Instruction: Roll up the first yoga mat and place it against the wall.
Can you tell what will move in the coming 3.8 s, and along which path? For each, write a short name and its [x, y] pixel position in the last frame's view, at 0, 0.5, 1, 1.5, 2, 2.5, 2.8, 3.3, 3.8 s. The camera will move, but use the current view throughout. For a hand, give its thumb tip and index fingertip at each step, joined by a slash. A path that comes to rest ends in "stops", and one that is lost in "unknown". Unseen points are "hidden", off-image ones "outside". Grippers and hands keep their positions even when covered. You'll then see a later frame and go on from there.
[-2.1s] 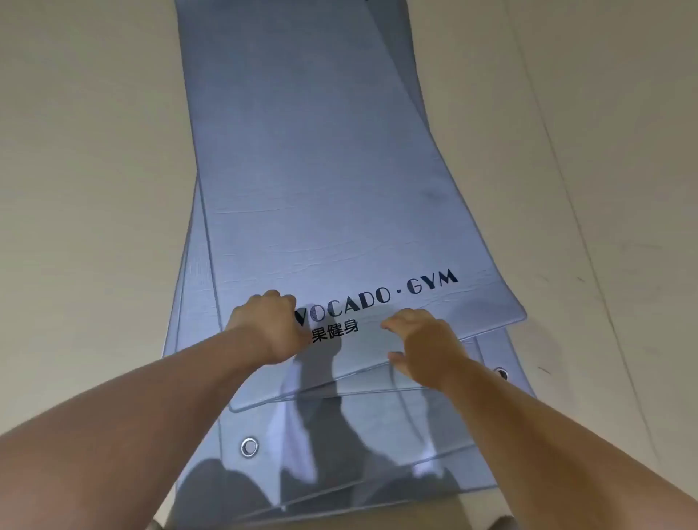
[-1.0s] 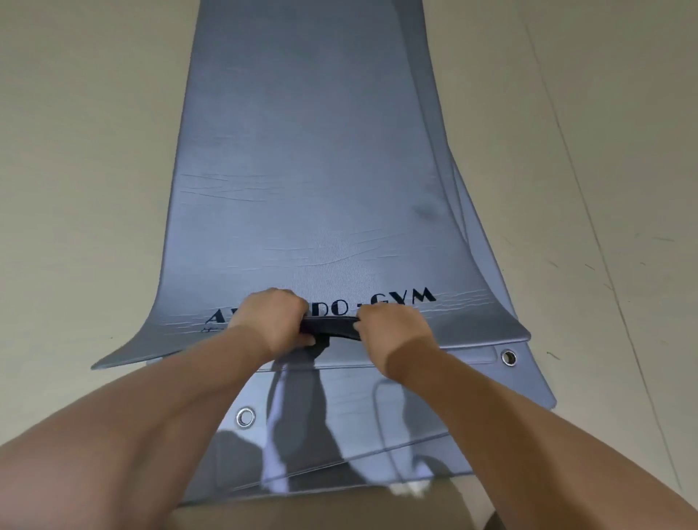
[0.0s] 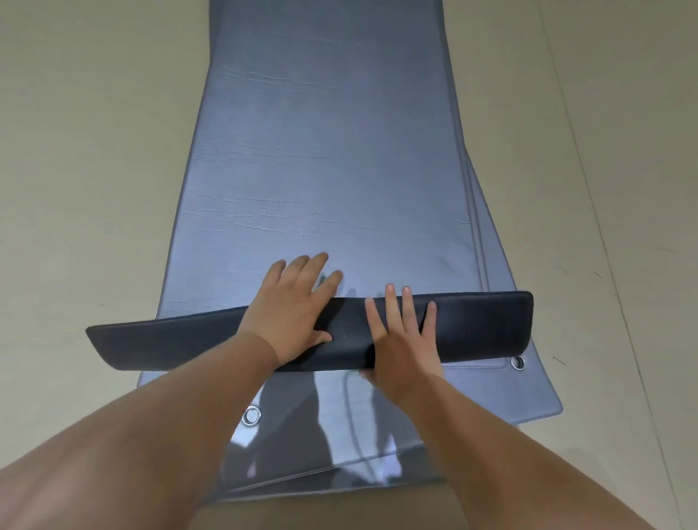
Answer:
blue-gray yoga mat with black underside: [327, 191] [336, 215] [338, 208] [340, 223] [335, 214] [338, 205] [336, 203] [339, 200] [351, 237]
left hand: [322, 338]/[327, 273] [286, 358]/[299, 311] [283, 346]/[298, 311] [321, 389]/[334, 317] [307, 348]/[340, 266] [317, 329]/[310, 277] [326, 295]/[313, 249] [334, 290]/[322, 239] [345, 335]/[330, 301]
right hand: [355, 363]/[371, 293] [359, 367]/[370, 302] [392, 348]/[370, 311] [385, 365]/[376, 355] [370, 335]/[372, 275] [360, 315]/[358, 261] [358, 311]/[359, 243] [386, 285]/[353, 238] [396, 362]/[358, 320]

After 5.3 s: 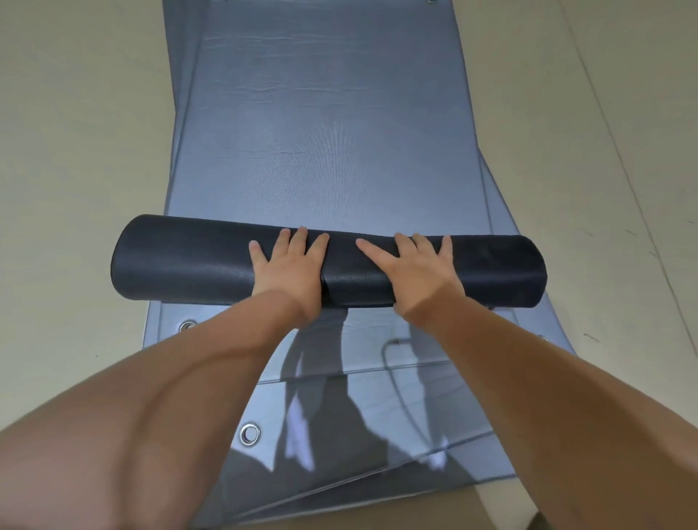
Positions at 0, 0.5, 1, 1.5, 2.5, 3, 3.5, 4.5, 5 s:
blue-gray yoga mat with black underside: [333, 202] [328, 237] [321, 239] [323, 232] [316, 289] [321, 275] [322, 258] [324, 263] [299, 300]
left hand: [302, 297]/[318, 229] [327, 383]/[314, 310] [335, 376]/[318, 266] [332, 330]/[323, 242] [329, 407]/[318, 311] [334, 363]/[320, 294] [341, 346]/[302, 237] [295, 339]/[306, 250] [281, 377]/[287, 304]
right hand: [399, 292]/[362, 230] [393, 368]/[345, 323] [369, 339]/[357, 259] [386, 347]/[369, 274] [390, 391]/[341, 325] [374, 394]/[357, 290] [392, 319]/[354, 223] [396, 327]/[343, 250] [368, 380]/[338, 267]

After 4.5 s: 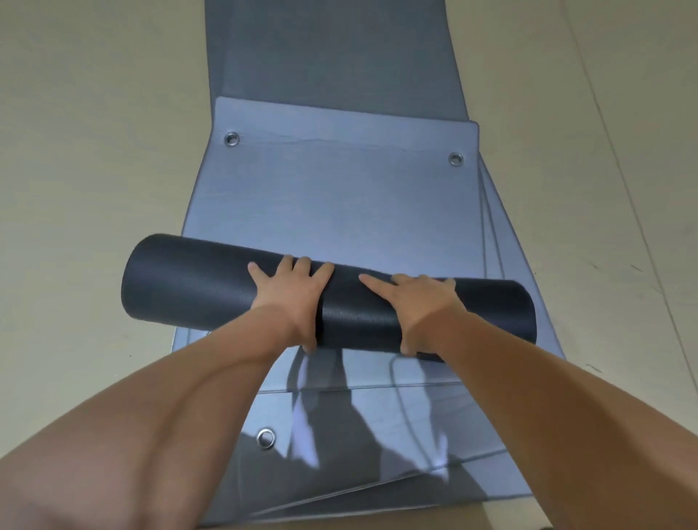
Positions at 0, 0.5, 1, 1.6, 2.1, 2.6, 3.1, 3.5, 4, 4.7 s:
blue-gray yoga mat with black underside: [344, 284] [321, 318] [324, 316] [326, 326] [329, 313] [352, 321] [340, 287] [334, 268] [334, 235] [345, 336]
left hand: [314, 353]/[328, 271] [303, 388]/[309, 320] [316, 382]/[316, 277] [322, 381]/[315, 298] [305, 371]/[318, 265] [329, 364]/[333, 283] [340, 321]/[321, 244] [335, 327]/[309, 225] [327, 279]/[322, 195] [320, 380]/[335, 300]
right hand: [407, 348]/[362, 273] [380, 396]/[358, 291] [394, 362]/[351, 299] [338, 405]/[340, 294] [376, 368]/[349, 270] [390, 380]/[366, 281] [391, 334]/[358, 248] [364, 312]/[357, 218] [382, 273]/[349, 188] [378, 385]/[358, 277]

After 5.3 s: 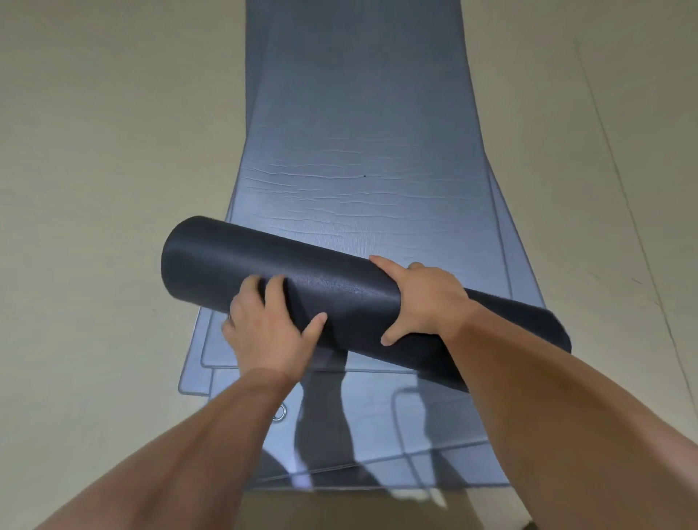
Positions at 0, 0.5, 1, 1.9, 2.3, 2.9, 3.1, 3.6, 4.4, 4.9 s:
blue-gray yoga mat with black underside: [354, 304] [363, 309] [370, 92] hidden hidden hidden hidden outside outside outside
left hand: [323, 315]/[281, 282] [352, 307]/[348, 306] [351, 123]/[320, 140] unknown
right hand: [381, 344]/[373, 253] [366, 341]/[395, 262] [368, 191]/[420, 94] unknown

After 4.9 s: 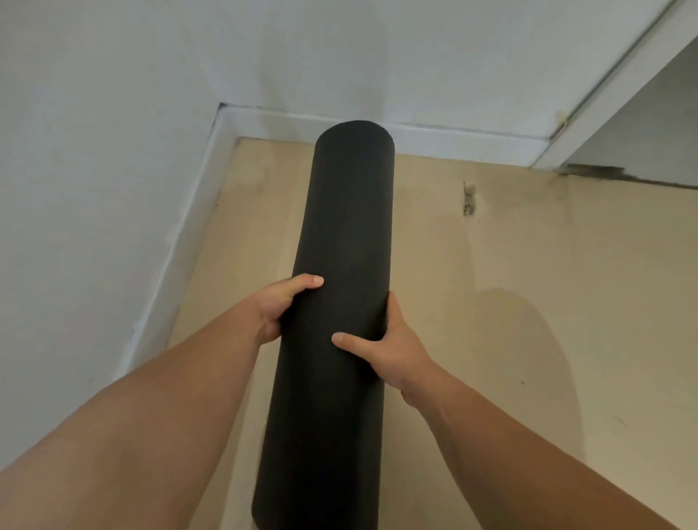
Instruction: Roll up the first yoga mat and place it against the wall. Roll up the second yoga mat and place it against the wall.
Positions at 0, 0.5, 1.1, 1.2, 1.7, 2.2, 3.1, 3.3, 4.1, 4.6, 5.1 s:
blue-gray yoga mat with black underside: [336, 311] [293, 309] [227, 270] [225, 268] [229, 255] [220, 186] [220, 186] [220, 186] hidden hidden hidden
left hand: [324, 285]/[329, 294] [286, 287]/[270, 249] [213, 267]/[207, 244] [234, 274]/[206, 245] [236, 292]/[196, 230] [352, 252]/[305, 242] unknown
right hand: [329, 336]/[375, 286] [283, 326]/[347, 274] [215, 288]/[271, 230] [226, 303]/[270, 234] [251, 322]/[258, 261] [411, 280]/[429, 226] unknown

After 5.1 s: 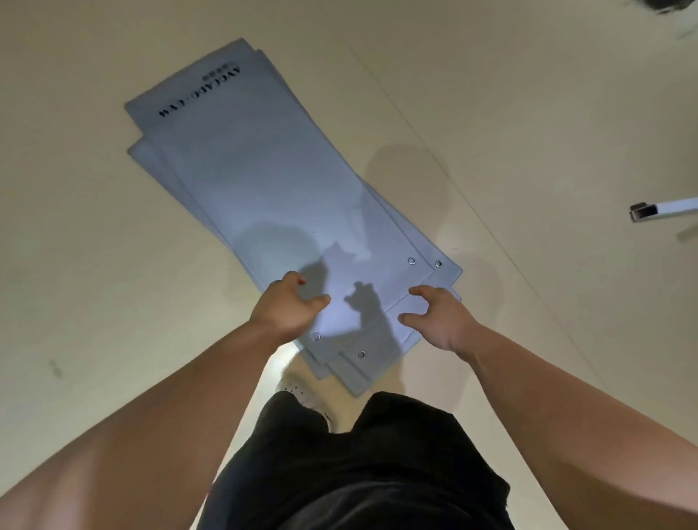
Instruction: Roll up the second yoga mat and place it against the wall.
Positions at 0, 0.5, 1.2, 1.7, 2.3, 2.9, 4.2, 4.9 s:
blue-gray yoga mat with black underside: [289, 202] [289, 202] [307, 229] [302, 228] [301, 232] [303, 232] [309, 250] [308, 249]
left hand: [326, 293]/[305, 280] [356, 324]/[336, 321] [366, 328]/[351, 319] [354, 327]/[350, 332] [333, 321]/[334, 329] [334, 318]/[332, 320] [347, 334]/[344, 331] [351, 341]/[338, 327]
right hand: [402, 313]/[410, 286] [390, 314]/[389, 294] [390, 308]/[374, 289] [376, 300]/[378, 300] [371, 311]/[361, 301] [373, 308]/[355, 298] [376, 321]/[366, 311] [368, 316]/[350, 306]

